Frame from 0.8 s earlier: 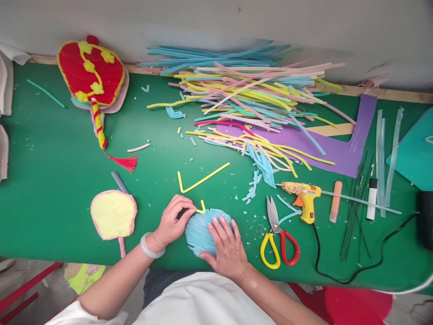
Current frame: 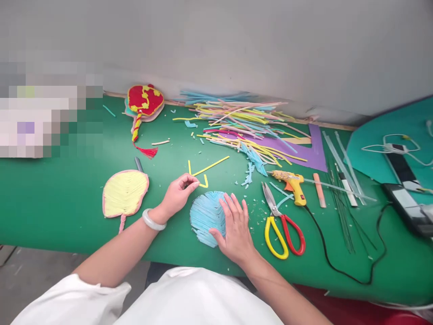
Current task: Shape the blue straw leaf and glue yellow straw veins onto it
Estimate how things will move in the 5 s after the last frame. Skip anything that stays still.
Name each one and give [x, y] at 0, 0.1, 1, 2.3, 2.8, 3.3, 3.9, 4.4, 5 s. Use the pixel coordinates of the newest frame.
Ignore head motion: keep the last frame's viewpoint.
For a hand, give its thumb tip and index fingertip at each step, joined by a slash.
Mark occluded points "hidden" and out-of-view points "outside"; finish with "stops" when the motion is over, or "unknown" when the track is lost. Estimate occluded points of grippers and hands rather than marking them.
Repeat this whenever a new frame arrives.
blue straw leaf: [208, 218] [210, 217] [209, 220] [210, 221] [207, 226] stops
short yellow V-shaped straw: [206, 185] [208, 184] [210, 186] [211, 187] [215, 198] stops
left hand: [199, 182]/[198, 184] [201, 182]/[199, 183] [205, 183]/[203, 183] [206, 185]/[203, 184] [210, 193]/[207, 193] [210, 192]/[208, 193] [211, 190]/[209, 190] stops
right hand: [210, 227]/[220, 198] [211, 224]/[218, 199] [218, 217]/[219, 199] [218, 218]/[218, 204] [217, 221]/[216, 210] [217, 220]/[215, 208] [233, 201]/[227, 193] [226, 186]/[220, 184] [222, 188]/[218, 189]

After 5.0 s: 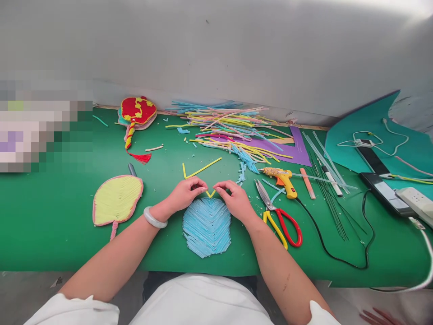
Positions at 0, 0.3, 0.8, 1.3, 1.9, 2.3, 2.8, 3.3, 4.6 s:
left hand: [208, 188]/[207, 190] [209, 187]/[208, 190] [208, 189]/[208, 192] [207, 190]/[207, 193] [207, 191]/[206, 194] [207, 191]/[206, 194] [206, 190]/[206, 194] [207, 190]/[206, 194] [184, 178]/[187, 176]
right hand: [217, 187]/[213, 189] [217, 187]/[213, 189] [218, 188]/[214, 191] [218, 189]/[214, 193] [217, 190]/[214, 193] [216, 190]/[213, 192] [216, 190]/[213, 192] [216, 190]/[213, 192] [226, 181]/[220, 181]

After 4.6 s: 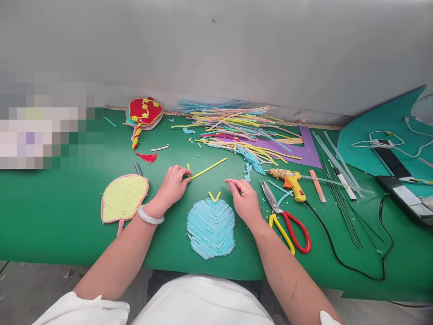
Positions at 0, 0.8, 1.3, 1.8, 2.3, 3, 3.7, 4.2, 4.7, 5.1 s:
long yellow check-shaped straw: [204, 172] [232, 181] [232, 182] [230, 183] [226, 184] stops
left hand: [188, 178]/[192, 176] [207, 190]/[210, 191] [203, 183]/[208, 177] [208, 189]/[210, 190] [205, 190]/[207, 188] [205, 188]/[207, 187] [205, 188]/[208, 187] [204, 190]/[208, 191] [206, 191]/[209, 193] [208, 193]/[212, 193]
right hand: [231, 183]/[225, 182] [224, 187]/[221, 189] [227, 187]/[225, 194] [225, 190]/[225, 190] [223, 191]/[226, 198] [222, 190]/[226, 196] [216, 204]/[215, 201] stops

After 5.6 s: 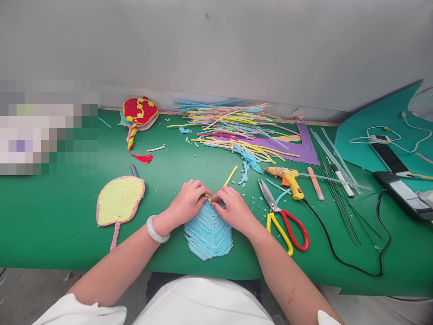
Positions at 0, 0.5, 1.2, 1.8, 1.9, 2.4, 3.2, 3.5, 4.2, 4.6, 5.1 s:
right hand: [214, 204]/[214, 204] [214, 204]/[213, 201] [220, 195]/[214, 194] [220, 196]/[214, 197] [219, 196]/[215, 197] [219, 195]/[215, 197] [218, 196]/[215, 196] [213, 202]/[213, 201] [214, 203]/[213, 203] [215, 202]/[212, 202] [217, 198]/[214, 199]

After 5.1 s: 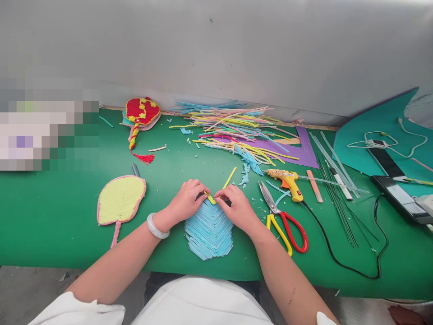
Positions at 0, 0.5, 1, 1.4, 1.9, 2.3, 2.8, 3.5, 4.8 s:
left hand: [207, 194]/[209, 196] [206, 194]/[209, 196] [198, 182]/[199, 183] [195, 177]/[191, 181] [196, 181]/[191, 186] [196, 182]/[190, 187] [197, 183]/[195, 183] [198, 184]/[196, 184] [198, 185]/[197, 186]
right hand: [218, 198]/[215, 199] [215, 203]/[213, 203] [227, 186]/[223, 190] [240, 178]/[237, 194] [236, 179]/[234, 193] [233, 180]/[232, 193] [227, 184]/[229, 197] stops

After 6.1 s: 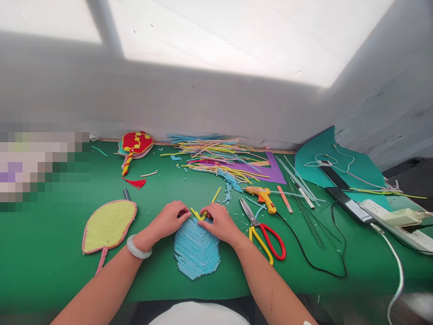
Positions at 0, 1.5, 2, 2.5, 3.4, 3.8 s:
long curved yellow straw: hidden hidden hidden hidden [211, 128] [281, 188]
left hand: [190, 212]/[188, 217] [193, 168]/[195, 168] unknown
right hand: [199, 223]/[201, 216] [227, 238]/[221, 240] [229, 234]/[222, 240] [228, 234]/[222, 240] [228, 236]/[222, 239] [230, 232]/[224, 230]

